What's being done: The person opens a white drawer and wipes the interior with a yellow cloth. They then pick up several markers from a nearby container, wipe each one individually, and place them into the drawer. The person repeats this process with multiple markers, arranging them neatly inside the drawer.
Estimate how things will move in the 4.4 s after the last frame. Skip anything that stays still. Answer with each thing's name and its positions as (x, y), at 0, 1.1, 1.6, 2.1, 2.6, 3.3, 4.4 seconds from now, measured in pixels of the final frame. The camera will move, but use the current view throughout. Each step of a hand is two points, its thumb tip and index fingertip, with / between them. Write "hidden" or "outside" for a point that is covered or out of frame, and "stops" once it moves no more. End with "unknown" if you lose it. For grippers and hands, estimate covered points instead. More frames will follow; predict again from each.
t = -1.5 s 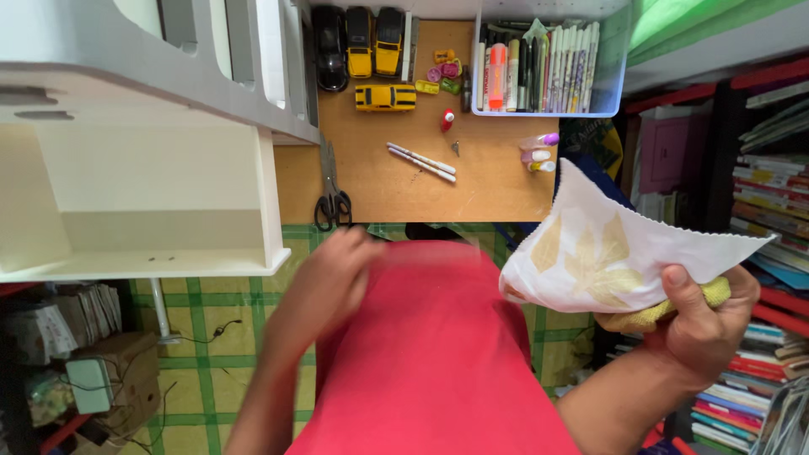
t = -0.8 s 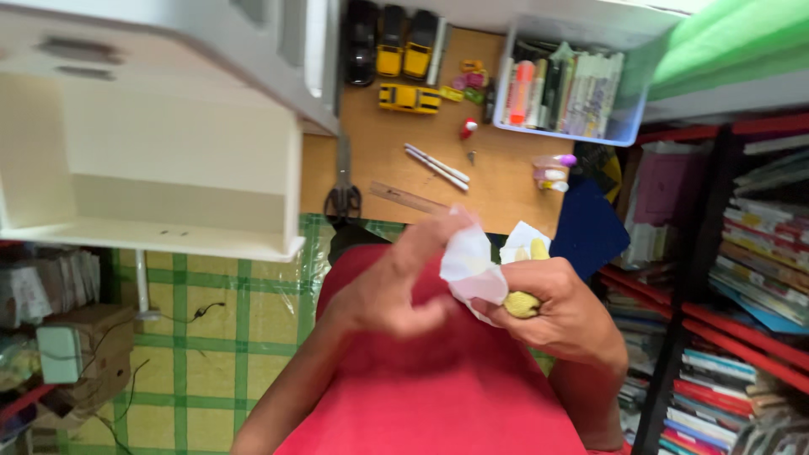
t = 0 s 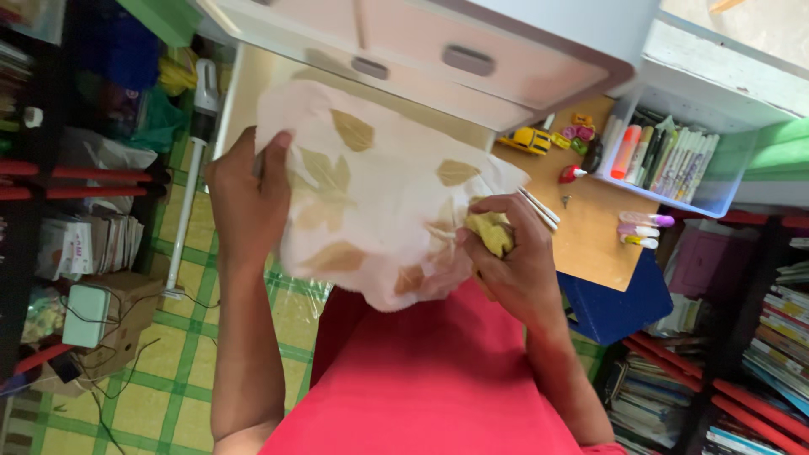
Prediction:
white leaf-patterned liner sheet: (379, 196) (368, 157) (380, 150) stops
yellow cloth: (490, 233) (492, 176) (467, 195) (479, 212) (475, 222) (580, 291) (568, 264)
clear plastic ruler: (522, 241) (522, 241) (522, 241) (522, 241) (522, 241) (522, 241) (544, 244)
left hand: (283, 137)/(285, 136) (358, 186)/(346, 133) (379, 179)/(370, 103) (347, 201)/(345, 97) (340, 198)/(364, 101) (461, 311)/(475, 238) (565, 315)/(545, 293)
right hand: (469, 230)/(479, 211) (487, 158)/(508, 144) (397, 214)/(398, 184) (427, 193)/(431, 133) (412, 211)/(431, 154) (576, 262)/(586, 267) (561, 270)/(563, 267)

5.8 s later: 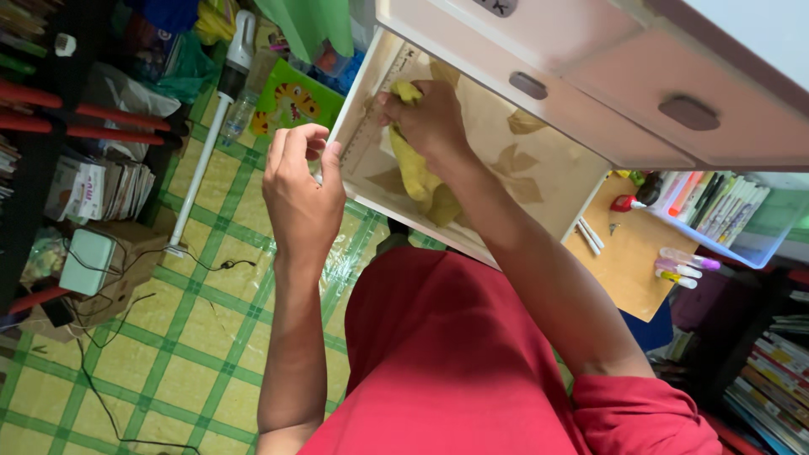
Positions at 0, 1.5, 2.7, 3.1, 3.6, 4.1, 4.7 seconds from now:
white leaf-patterned liner sheet: (478, 145) (462, 161) (477, 166) (471, 162) (471, 168) (464, 177) (464, 177)
yellow cloth: (417, 164) (556, 244) hidden hidden (564, 277) (506, 243) (590, 245)
clear plastic ruler: (377, 107) (395, 95) (398, 84) (397, 88) (373, 138) stops
left hand: (334, 144)/(324, 134) (389, 151)/(400, 117) (383, 154)/(421, 105) (396, 155)/(430, 102) (434, 171)/(440, 87) (449, 201)/(471, 125) (465, 212)/(463, 141)
right hand: (380, 96)/(382, 102) (510, 220)/(533, 177) (506, 241)/(505, 246) (524, 218)/(534, 200) (510, 230)/(520, 212) (503, 256)/(532, 227) (587, 244)/(594, 237)

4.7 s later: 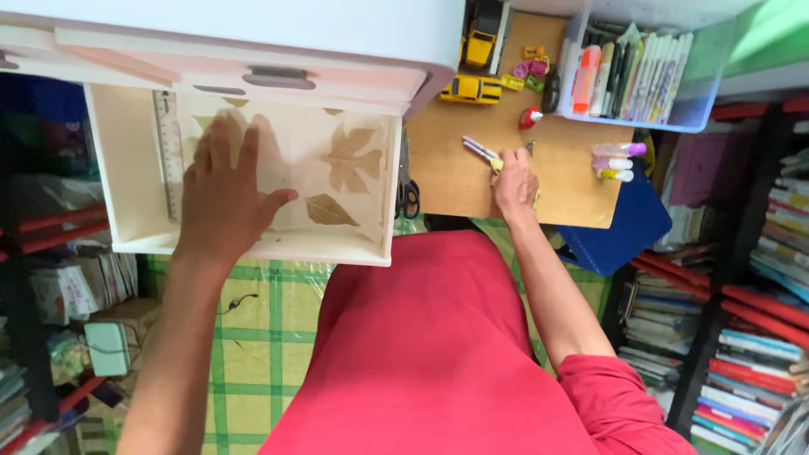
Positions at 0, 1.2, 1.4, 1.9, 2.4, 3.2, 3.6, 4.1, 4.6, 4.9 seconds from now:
yellow cloth: (498, 166) (511, 223) (486, 232) (483, 261) (462, 269) (592, 225) (635, 129) (582, 80) (613, 52) (660, 145)
pair of white and purple pens: (485, 153) (323, 199) (346, 171) (367, 182) (373, 182) (365, 159) stops
white marker with black cap: (603, 76) (603, 76) (603, 76) (603, 76) (603, 76) (603, 76) (603, 76) (604, 94) (606, 118) (607, 138)
left hand: (296, 194)/(253, 124) (317, 242)/(313, 242) (347, 198)/(337, 199) (355, 215)/(356, 205) (367, 216)/(352, 203) (483, 246)/(468, 225) (604, 237)/(597, 215) (593, 216)/(579, 197) (586, 217)/(569, 199) (567, 226)/(546, 190)
right hand: (495, 166)/(499, 157) (479, 218)/(477, 184) (461, 229)/(462, 202) (461, 243)/(473, 221) (442, 251)/(457, 228) (584, 185)/(601, 173) (632, 92)/(634, 92) (576, 47)/(582, 42) (602, 32)/(620, 11) (661, 97)/(666, 79)

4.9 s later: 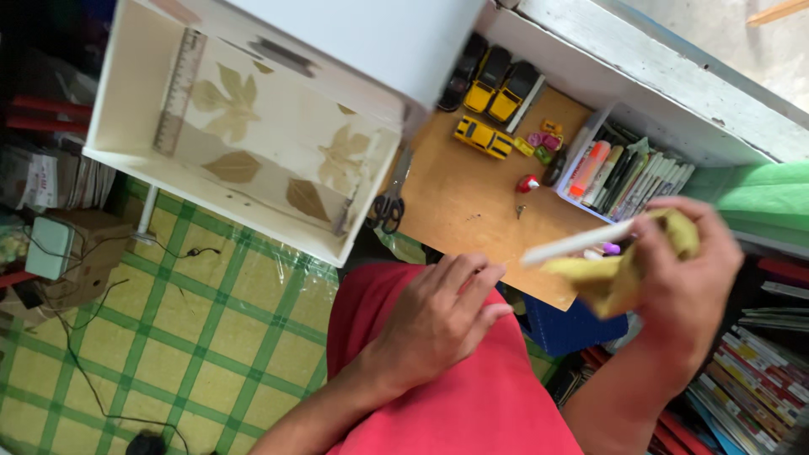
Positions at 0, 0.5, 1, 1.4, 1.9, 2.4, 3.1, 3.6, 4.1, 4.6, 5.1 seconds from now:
yellow cloth: (626, 268) (340, 293) (265, 245) (209, 233) (244, 182) (268, 165) (273, 168) (277, 168) (278, 168) (256, 180) (218, 149)
clear plastic ruler: (178, 92) (178, 92) (178, 92) (178, 92) (178, 92) (190, 52) (196, 46) (197, 31) (187, 46) hidden hidden
white marker with black cap: (584, 241) (371, 244) (293, 233) (227, 195) (227, 141) (264, 137) (270, 140) (274, 138) (276, 137) (232, 106) (186, 102)
left hand: (503, 311)/(496, 270) (330, 262)/(345, 256) (275, 281)/(275, 259) (216, 227)/(225, 200) (178, 156)/(181, 144) (212, 106)/(222, 107) (215, 87)/(224, 89) (217, 79)/(204, 53) (216, 92)/(197, 38) (102, 77)/(95, 69) (47, 103)/(48, 101)
right hand: (641, 225)/(652, 210) (357, 270)/(334, 215) (247, 239)/(288, 191) (178, 245)/(221, 198) (229, 190)/(250, 180) (258, 176)/(281, 174) (267, 180)/(289, 175) (271, 180)/(293, 178) (270, 179)/(293, 177) (222, 147)/(246, 151) (166, 99)/(191, 100)

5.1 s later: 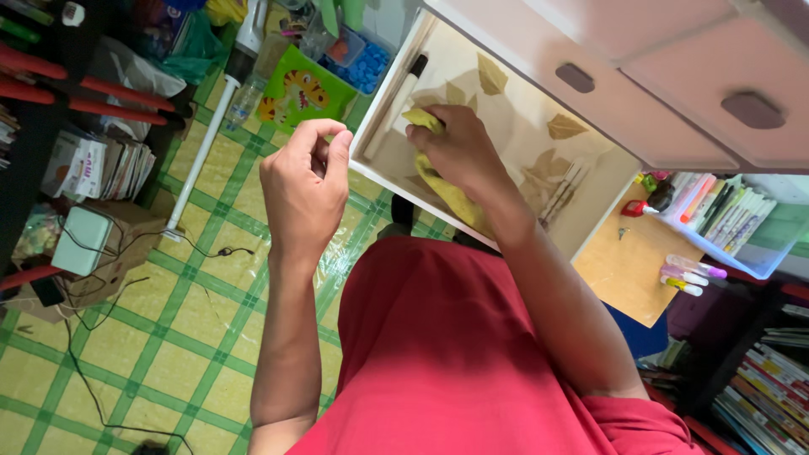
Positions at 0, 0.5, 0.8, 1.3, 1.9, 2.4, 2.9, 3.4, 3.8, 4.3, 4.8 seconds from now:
yellow cloth: (442, 179) (550, 252) (636, 324) (750, 305) (724, 228) (759, 225) (724, 168) outside (800, 288) (675, 348) (540, 241)
white marker with black cap and red label: hidden hidden hidden hidden hidden hidden hidden (793, 247) (789, 287) (665, 293) (497, 201)
left hand: (347, 133)/(342, 130) (501, 256)/(504, 244) (626, 334)/(626, 324) (771, 371)/(778, 362) (771, 333)/(766, 322) (766, 324)/(760, 315) (765, 326)/(759, 317) outside (769, 317)/(746, 303) (661, 322)/(635, 308) (498, 241)/(479, 227)
right hand: (408, 129)/(416, 129) (584, 191)/(538, 218) (714, 292)/(695, 284) (775, 262)/(772, 252) (737, 182)/(740, 181) (727, 180)/(732, 177) (727, 169)/(734, 171) outside outside/(790, 260) (743, 284)/(662, 284) (508, 208)/(494, 200)

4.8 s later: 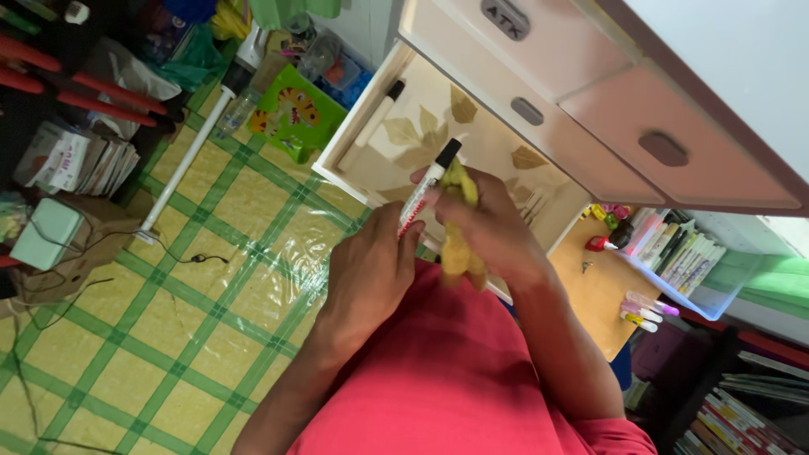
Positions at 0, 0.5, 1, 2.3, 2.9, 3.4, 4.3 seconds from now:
yellow cloth: (460, 227) (421, 191) (410, 193) (675, 272) (686, 263) (767, 306) (604, 290)
white marker with black cap and red label: (427, 190) (393, 131) (378, 142) stops
white marker with black cap and red label: hidden hidden hidden hidden hidden (727, 294) (625, 283)
left hand: (423, 225)/(407, 212) (357, 193)/(335, 172) (347, 179)/(338, 165) (687, 345)/(696, 324) (685, 341)/(688, 323) (709, 341)/(711, 303) (605, 296)/(601, 269)
right hand: (430, 193)/(423, 188) (394, 116)/(391, 131) (388, 125)/(415, 84) (695, 233)/(696, 224) (688, 216)/(700, 209) (782, 269)/(785, 271) (611, 286)/(582, 296)

